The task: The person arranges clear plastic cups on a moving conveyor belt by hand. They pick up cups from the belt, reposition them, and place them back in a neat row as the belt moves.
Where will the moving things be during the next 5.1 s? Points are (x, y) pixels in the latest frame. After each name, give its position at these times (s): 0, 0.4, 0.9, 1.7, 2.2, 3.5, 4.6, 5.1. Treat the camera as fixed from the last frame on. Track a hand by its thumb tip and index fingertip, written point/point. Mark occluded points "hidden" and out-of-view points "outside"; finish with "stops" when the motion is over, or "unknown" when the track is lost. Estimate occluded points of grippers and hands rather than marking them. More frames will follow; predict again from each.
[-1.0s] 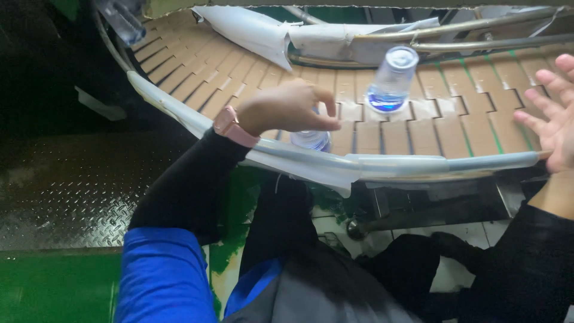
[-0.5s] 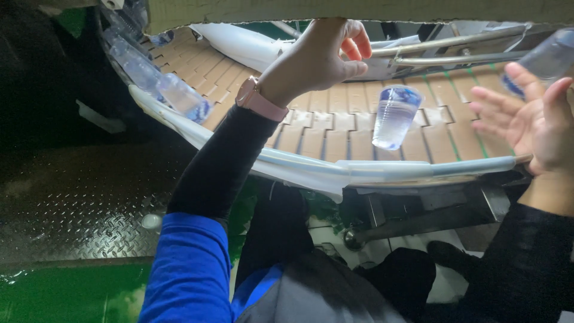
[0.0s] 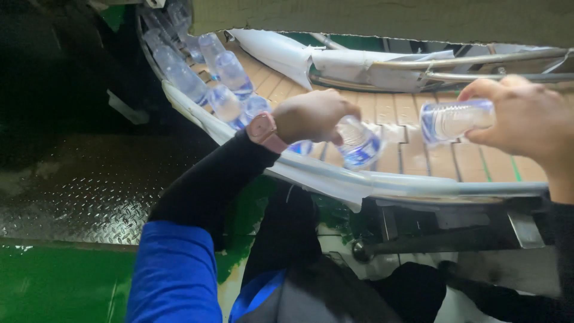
clear plastic cup with blue lid: (457, 121) (532, 84) hidden hidden hidden hidden hidden hidden
clear plastic cup with blue lid: (358, 142) (477, 148) hidden hidden hidden hidden hidden hidden
clear plastic cup with blue lid: hidden hidden hidden (502, 147) (454, 153) hidden hidden hidden
left hand: (337, 146)/(356, 124) (401, 120)/(419, 62) (297, 130)/(283, 80) (293, 92)/(306, 83) (306, 100)/(323, 59) (277, 126)/(279, 64) (311, 124)/(308, 69) (319, 147)/(334, 116)
right hand: (467, 135)/(461, 103) (500, 158)/(480, 152) unknown

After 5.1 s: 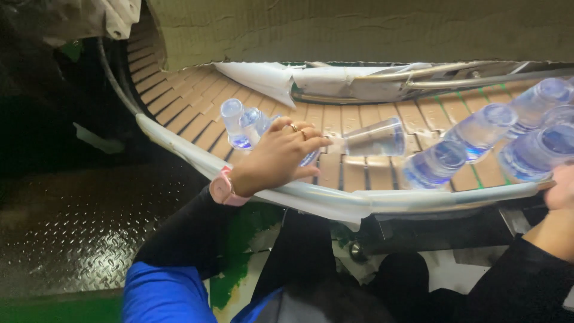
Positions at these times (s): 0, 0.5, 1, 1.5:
clear plastic cup with blue lid: (374, 139) (374, 139) (471, 99) (520, 110)
clear plastic cup with blue lid: (291, 144) (321, 140) (325, 139) (458, 124)
left hand: (317, 175)/(328, 143) (300, 148)/(333, 109) (298, 142)/(322, 118) (323, 151)/(330, 137)

